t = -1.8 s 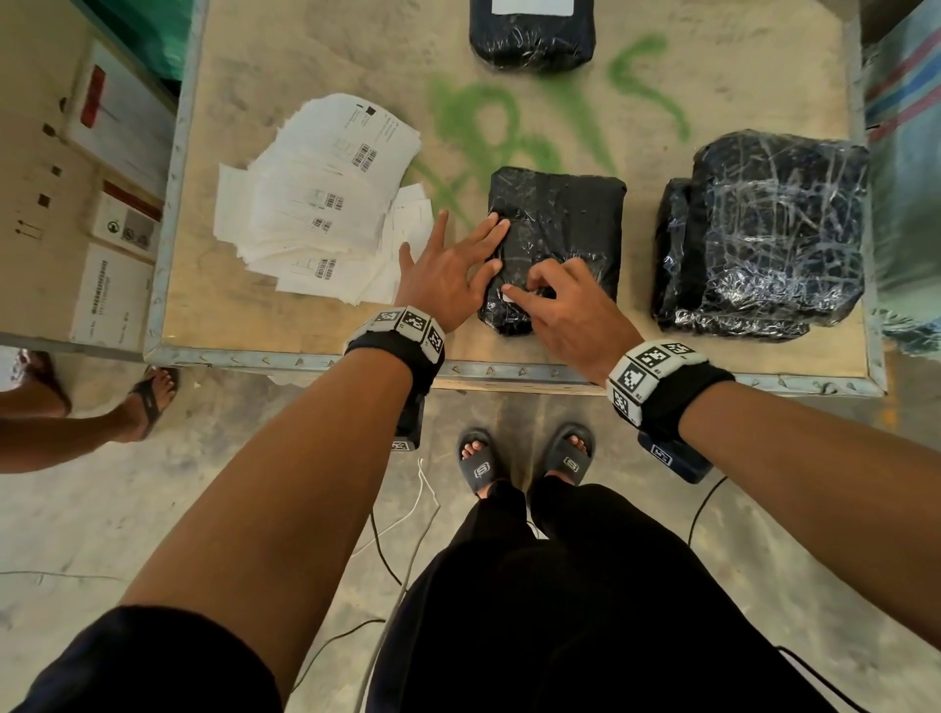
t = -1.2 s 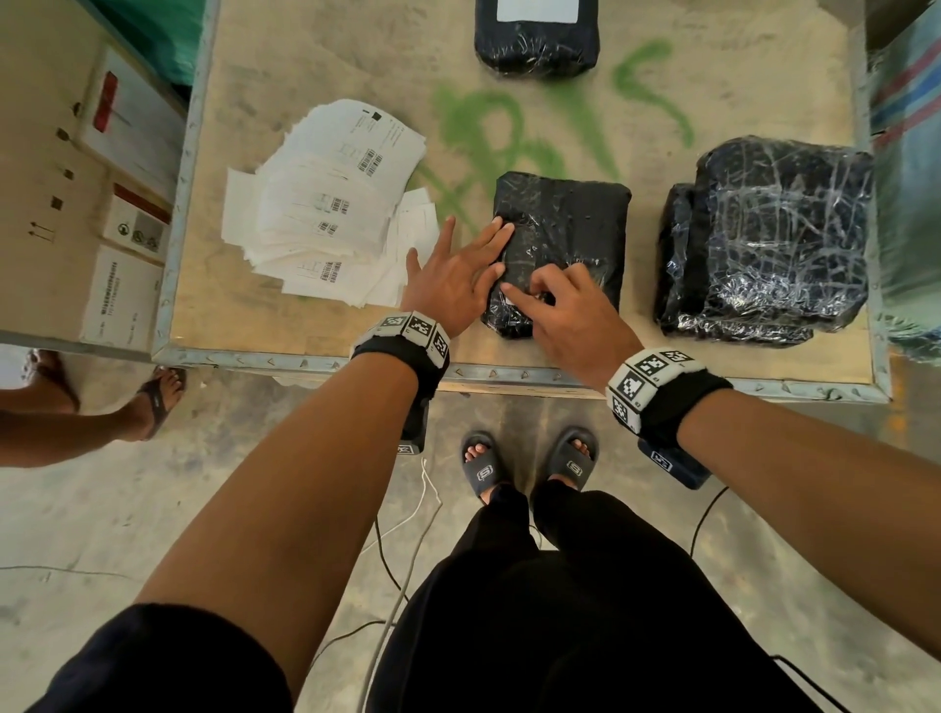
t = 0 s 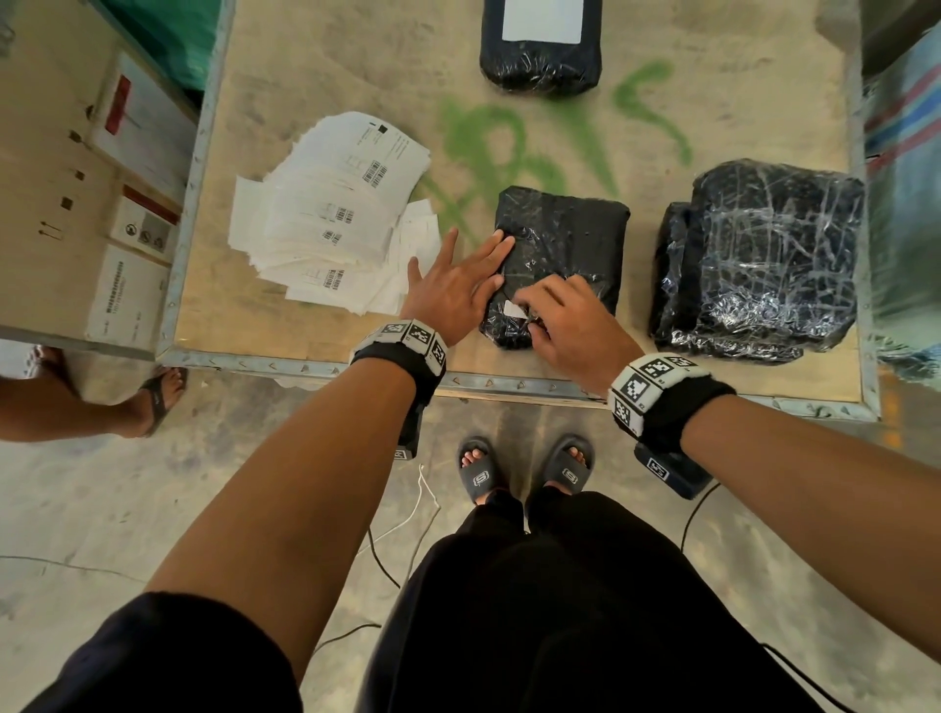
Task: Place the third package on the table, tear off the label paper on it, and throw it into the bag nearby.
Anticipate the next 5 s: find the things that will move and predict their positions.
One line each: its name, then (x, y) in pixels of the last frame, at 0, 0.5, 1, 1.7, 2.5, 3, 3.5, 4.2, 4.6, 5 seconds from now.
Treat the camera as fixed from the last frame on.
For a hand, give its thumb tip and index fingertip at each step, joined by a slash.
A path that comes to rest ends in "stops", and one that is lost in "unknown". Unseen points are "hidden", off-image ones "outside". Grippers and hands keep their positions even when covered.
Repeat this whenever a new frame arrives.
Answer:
left hand: (495, 275)/(507, 238) (495, 276)/(507, 240) (494, 275)/(508, 238) (495, 273)/(509, 237) (495, 275)/(509, 239) (496, 275)/(510, 238) (496, 276)/(510, 239) (503, 291)/(511, 243) stops
right hand: (535, 322)/(515, 297) (543, 326)/(519, 305) (541, 323)/(517, 299) (547, 329)/(518, 302) (531, 333)/(518, 296) (540, 355)/(523, 317) (539, 357)/(520, 310) (513, 318)/(518, 314) (525, 309)/(525, 311) (510, 314)/(523, 304)

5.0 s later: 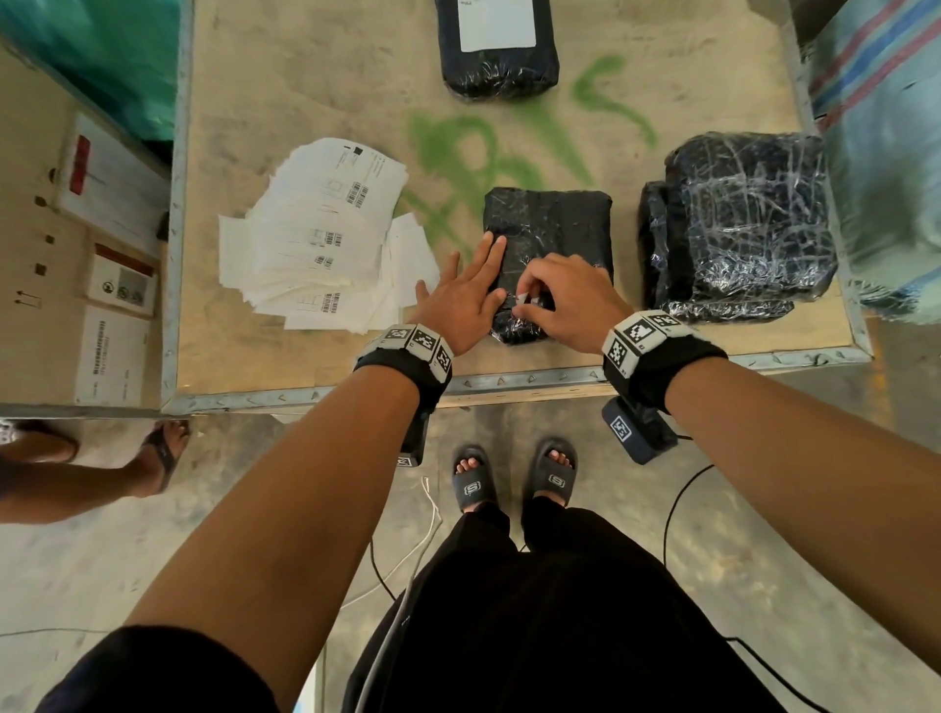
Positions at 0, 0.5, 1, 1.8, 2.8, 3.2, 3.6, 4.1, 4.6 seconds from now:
small white label scrap: (522, 300) (519, 298) (520, 300) (551, 268) (564, 275) hidden hidden hidden hidden
left hand: (502, 291)/(502, 243) (502, 291)/(502, 243) (502, 290)/(503, 243) (503, 292)/(519, 244) (532, 331)/(522, 253) (510, 311)/(510, 261) unknown
right hand: (513, 310)/(524, 299) (517, 297)/(509, 291) (516, 303)/(510, 291) (578, 278)/(547, 269) (555, 271)/(571, 297) (662, 188)/(650, 198) unknown

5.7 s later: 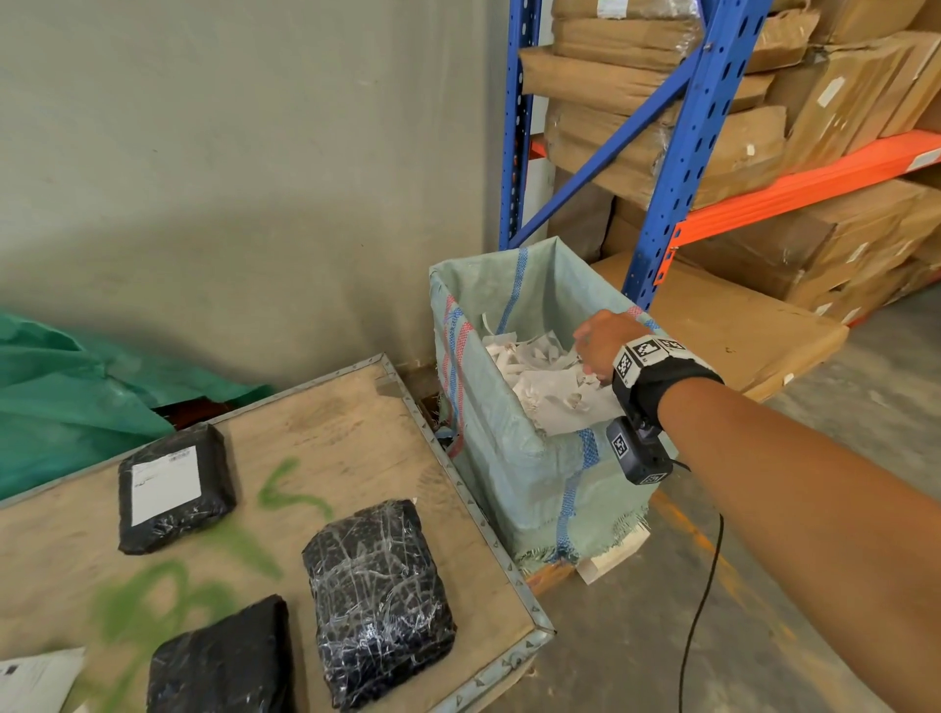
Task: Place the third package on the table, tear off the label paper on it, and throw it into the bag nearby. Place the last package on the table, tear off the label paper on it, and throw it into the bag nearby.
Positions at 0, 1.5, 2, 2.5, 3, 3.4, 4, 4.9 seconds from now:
black wrapped package with white label: (174, 488) (174, 488) (174, 488) (174, 488) (174, 488) (171, 483) (170, 493) (200, 685)

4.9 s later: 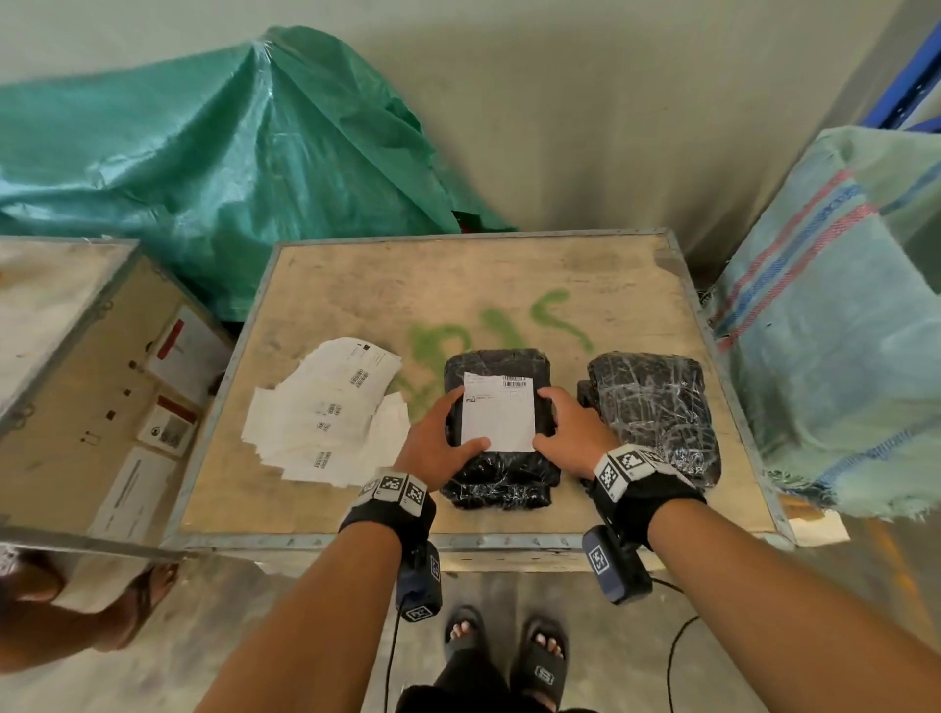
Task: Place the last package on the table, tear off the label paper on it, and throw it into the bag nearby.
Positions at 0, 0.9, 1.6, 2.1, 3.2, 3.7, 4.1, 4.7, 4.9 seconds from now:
left hand: (488, 439)/(461, 386) (478, 462)/(457, 357) (477, 463)/(454, 359) (477, 464)/(454, 363) (477, 464)/(455, 363) (478, 468)/(455, 363) (478, 468)/(455, 364) (481, 467)/(460, 362) (491, 455)/(470, 354)
right hand: (534, 433)/(539, 388) (473, 377)/(467, 361) (475, 386)/(461, 367) (475, 387)/(466, 373) (512, 388)/(518, 366) (524, 375)/(523, 379) (527, 381)/(521, 380) (516, 375)/(514, 381) (515, 385)/(515, 386)

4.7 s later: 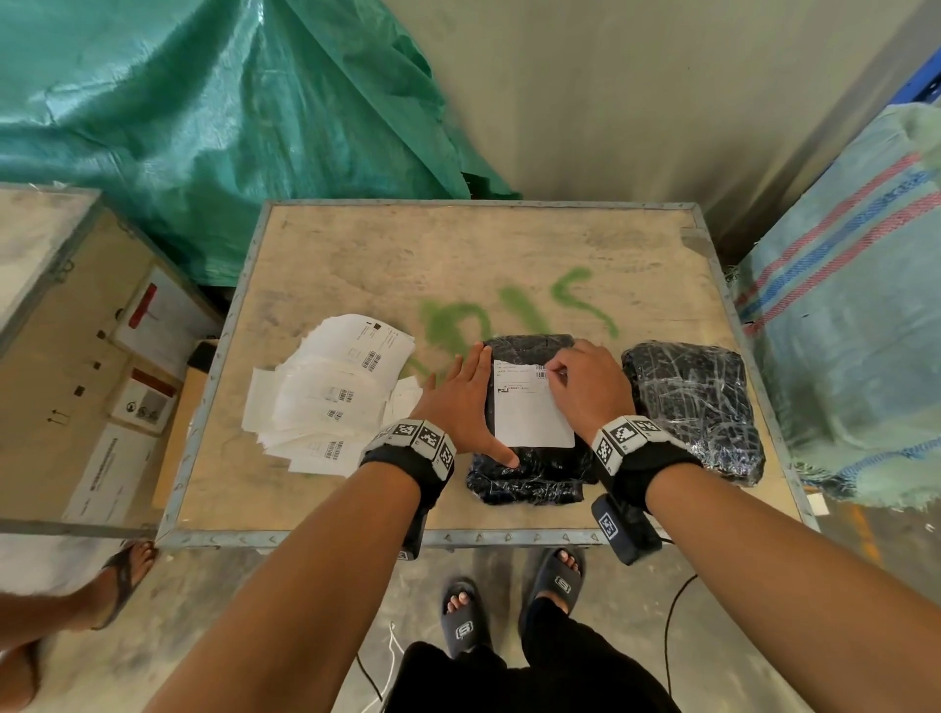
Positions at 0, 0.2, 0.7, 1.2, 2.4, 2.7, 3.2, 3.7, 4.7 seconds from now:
left hand: (518, 466)/(490, 349) (532, 455)/(503, 342) (527, 454)/(503, 345) (526, 449)/(502, 343) (505, 412)/(481, 343) (483, 383)/(480, 345) stops
right hand: (554, 366)/(551, 372) (553, 377)/(552, 378) (551, 379)/(557, 379) (537, 367)/(535, 369) (508, 362)/(497, 349) (501, 361)/(489, 356) (502, 366)/(497, 366) (503, 369)/(500, 362) (517, 379)/(497, 351)

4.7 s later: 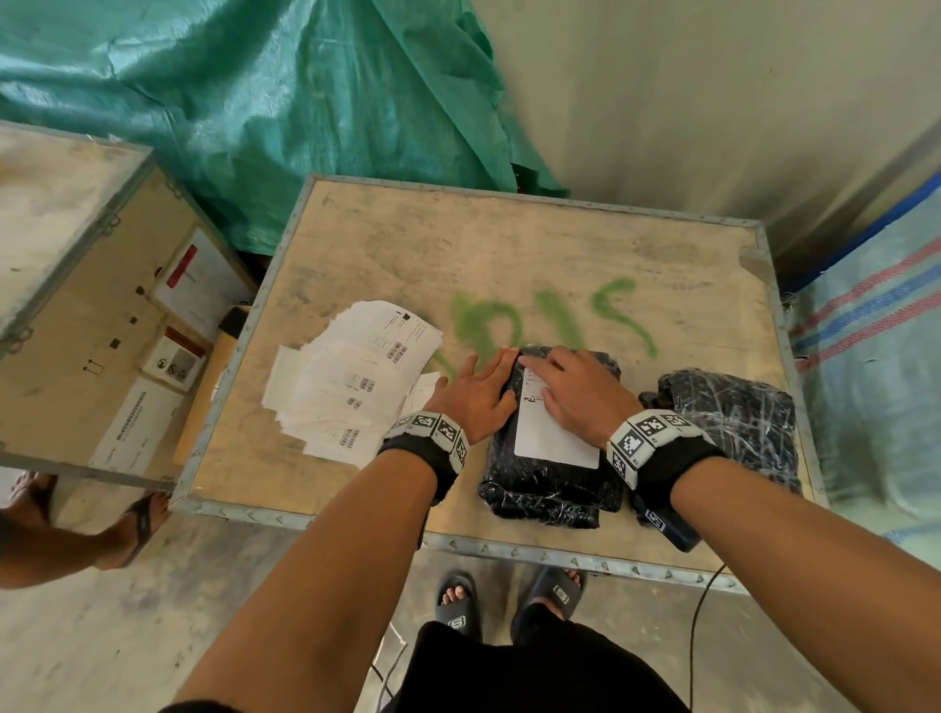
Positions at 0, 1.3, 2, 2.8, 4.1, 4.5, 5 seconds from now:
left hand: (512, 393)/(514, 350) (512, 393)/(514, 352) (511, 393)/(513, 351) (512, 394)/(514, 352) (539, 479)/(533, 360) stops
right hand: (544, 392)/(528, 360) (548, 402)/(532, 374) (550, 403)/(543, 392) (556, 420)/(541, 396) (567, 398)/(560, 400) (553, 401)/(549, 385) (558, 408)/(557, 403)

